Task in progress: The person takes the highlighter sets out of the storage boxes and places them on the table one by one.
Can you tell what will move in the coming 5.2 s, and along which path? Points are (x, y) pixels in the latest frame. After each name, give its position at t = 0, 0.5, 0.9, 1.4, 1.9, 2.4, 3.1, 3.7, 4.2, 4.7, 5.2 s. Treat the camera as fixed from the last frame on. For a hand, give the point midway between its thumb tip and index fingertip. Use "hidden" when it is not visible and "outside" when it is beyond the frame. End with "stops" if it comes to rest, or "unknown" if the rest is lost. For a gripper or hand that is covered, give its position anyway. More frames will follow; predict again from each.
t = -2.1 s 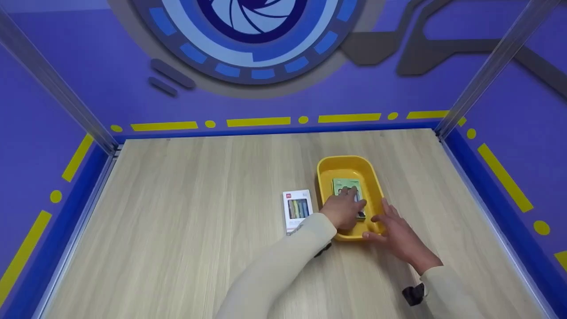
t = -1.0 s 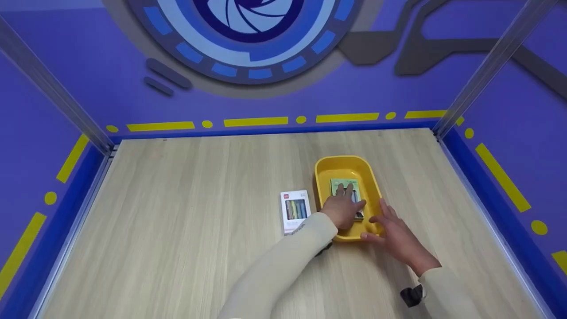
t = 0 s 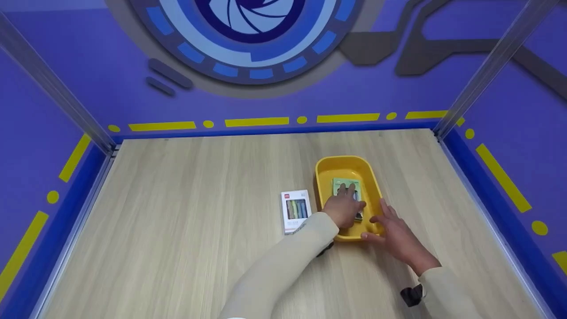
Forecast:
green panda highlighter box: (346, 198) (347, 197) (346, 196) (345, 196) (344, 195) (344, 194) (344, 193) (342, 191) (339, 190) (335, 190) (331, 190)
left hand: (361, 215) (362, 214) (361, 212) (360, 211) (359, 211) (359, 209) (360, 209) (359, 208) (354, 207) (351, 205) unknown

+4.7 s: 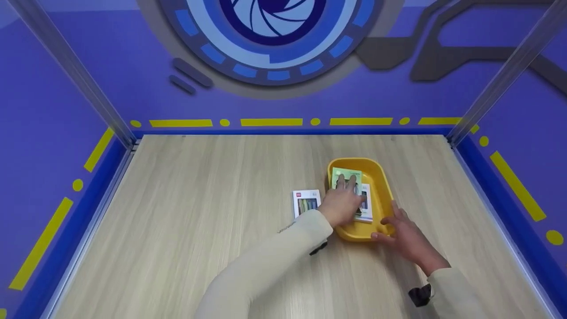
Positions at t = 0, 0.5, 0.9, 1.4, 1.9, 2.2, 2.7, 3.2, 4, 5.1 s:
green panda highlighter box: (346, 190) (342, 190) (339, 190) (335, 190) (330, 190) (327, 189) (322, 189) (315, 189) (303, 193) (291, 198)

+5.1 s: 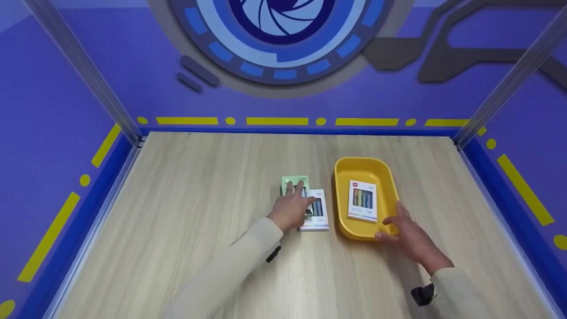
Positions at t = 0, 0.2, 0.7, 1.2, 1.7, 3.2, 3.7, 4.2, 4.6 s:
green panda highlighter box: (296, 197) (293, 198) (288, 199) (283, 202) (282, 204) (278, 208) stops
left hand: (311, 210) (308, 210) (303, 214) (296, 213) (294, 216) (291, 219) (292, 217) (297, 215) (305, 209)

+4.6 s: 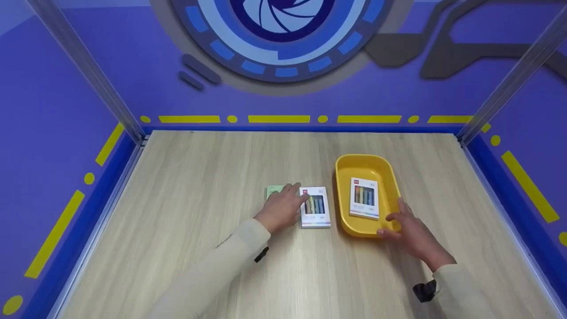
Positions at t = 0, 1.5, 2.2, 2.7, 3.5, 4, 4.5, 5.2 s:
left hand: (306, 207) (342, 205) (353, 208) (357, 206) (366, 212) (368, 213) (370, 213) (376, 216)

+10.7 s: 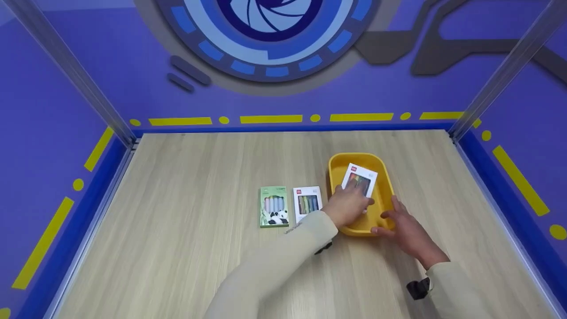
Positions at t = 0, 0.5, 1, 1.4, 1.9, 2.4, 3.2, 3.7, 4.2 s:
white highlighter box: (358, 186) (353, 184) (347, 183) (342, 183) (329, 182) (313, 182) (280, 187) (262, 194) (248, 200)
left hand: (371, 209) (367, 208) (361, 206) (357, 206) (344, 203) (326, 202) (293, 204) (277, 209) (263, 213)
right hand: (378, 226) (378, 227) (377, 222) (378, 218) (371, 216) (360, 215) (341, 215) (330, 214) (331, 215)

